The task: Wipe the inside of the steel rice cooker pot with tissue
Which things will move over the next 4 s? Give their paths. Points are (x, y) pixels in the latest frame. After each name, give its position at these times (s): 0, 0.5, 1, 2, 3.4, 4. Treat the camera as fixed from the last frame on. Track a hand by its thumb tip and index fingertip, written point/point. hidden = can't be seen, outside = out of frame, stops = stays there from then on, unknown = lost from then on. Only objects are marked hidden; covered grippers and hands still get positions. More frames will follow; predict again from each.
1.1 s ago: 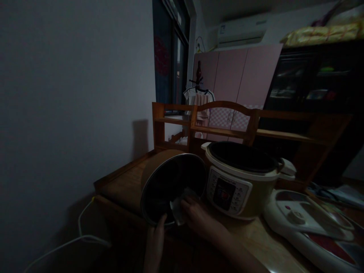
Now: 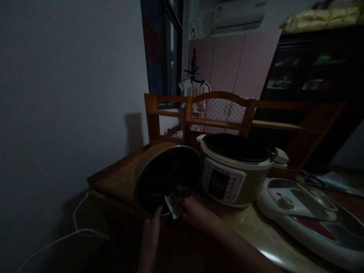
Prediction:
white tissue: (175, 202) (187, 184) (187, 181) (185, 182) (182, 178) (183, 179)
right hand: (181, 208)/(174, 203) (188, 189)/(184, 180) (185, 189)/(182, 180) (182, 192)/(179, 186) (178, 185)/(174, 177) (180, 189)/(176, 182)

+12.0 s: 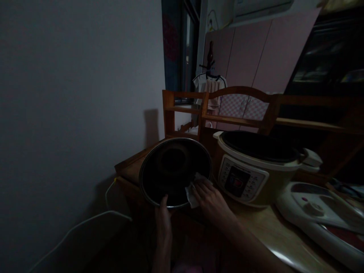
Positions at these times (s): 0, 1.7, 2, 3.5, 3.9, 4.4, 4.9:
round metal rice cooker inner pot: (175, 172) hidden hidden (190, 173) (190, 176) (166, 179) (166, 177)
white tissue: (196, 190) (174, 201) (180, 198) (188, 203) (180, 209) (157, 211) (157, 210)
right hand: (198, 199)/(190, 188) (170, 215)/(168, 195) (174, 211)/(177, 196) (188, 207)/(184, 201) (179, 219)/(175, 203) (155, 223)/(153, 205) (156, 223)/(154, 203)

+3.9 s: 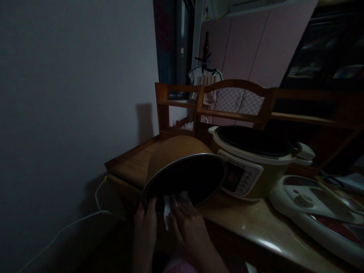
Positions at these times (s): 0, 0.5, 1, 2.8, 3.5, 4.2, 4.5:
round metal rice cooker inner pot: (184, 172) (158, 176) (159, 174) (169, 170) stops
white tissue: (173, 206) (149, 209) (149, 208) (153, 191) (166, 193) stops
left hand: (153, 204)/(158, 196) (130, 206)/(135, 202) (132, 195)/(135, 205) (152, 200)/(157, 190) (145, 196)/(150, 189) (151, 191)/(143, 189) (152, 191)/(145, 189)
right hand: (172, 217)/(168, 200) (147, 222)/(145, 203) (148, 221)/(146, 201) (158, 197)/(148, 193) (167, 197)/(163, 194) stops

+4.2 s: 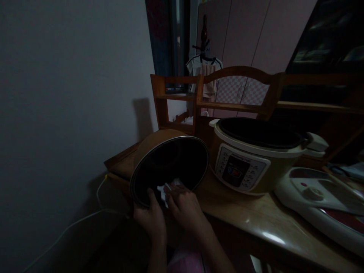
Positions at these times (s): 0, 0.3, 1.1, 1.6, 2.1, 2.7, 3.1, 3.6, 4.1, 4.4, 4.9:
round metal rice cooker inner pot: (169, 168) (170, 168) (166, 168) (164, 169) (164, 168) (165, 168) (166, 168) (163, 169) stops
left hand: (151, 189)/(144, 187) (152, 189)/(146, 187) (149, 189)/(133, 183) (145, 189)/(128, 189) (147, 191)/(129, 187) (148, 191)/(128, 187) (148, 191)/(129, 185) (145, 190)/(127, 187) (144, 190)/(123, 188) stops

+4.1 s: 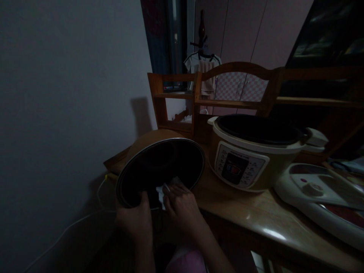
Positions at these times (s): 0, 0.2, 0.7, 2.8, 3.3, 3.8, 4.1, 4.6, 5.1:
round metal rice cooker inner pot: (161, 169) (160, 170) (160, 170) (172, 170) (172, 170) (169, 172) (167, 172) (173, 173) (171, 173)
white tissue: (165, 192) (165, 192) (164, 192) (144, 197) (142, 193) (148, 194) (162, 197) (177, 190) (164, 195)
left hand: (143, 189)/(122, 188) (144, 189)/(122, 189) (144, 188)/(121, 188) (133, 193)/(111, 188) (128, 190)/(124, 181) unknown
right hand: (166, 198)/(162, 190) (166, 198)/(161, 190) (166, 198)/(162, 191) (142, 218)/(140, 191) (137, 212)/(140, 184) (144, 211)/(139, 200) (157, 210)/(155, 208) (172, 200)/(170, 192) (164, 208)/(158, 202)

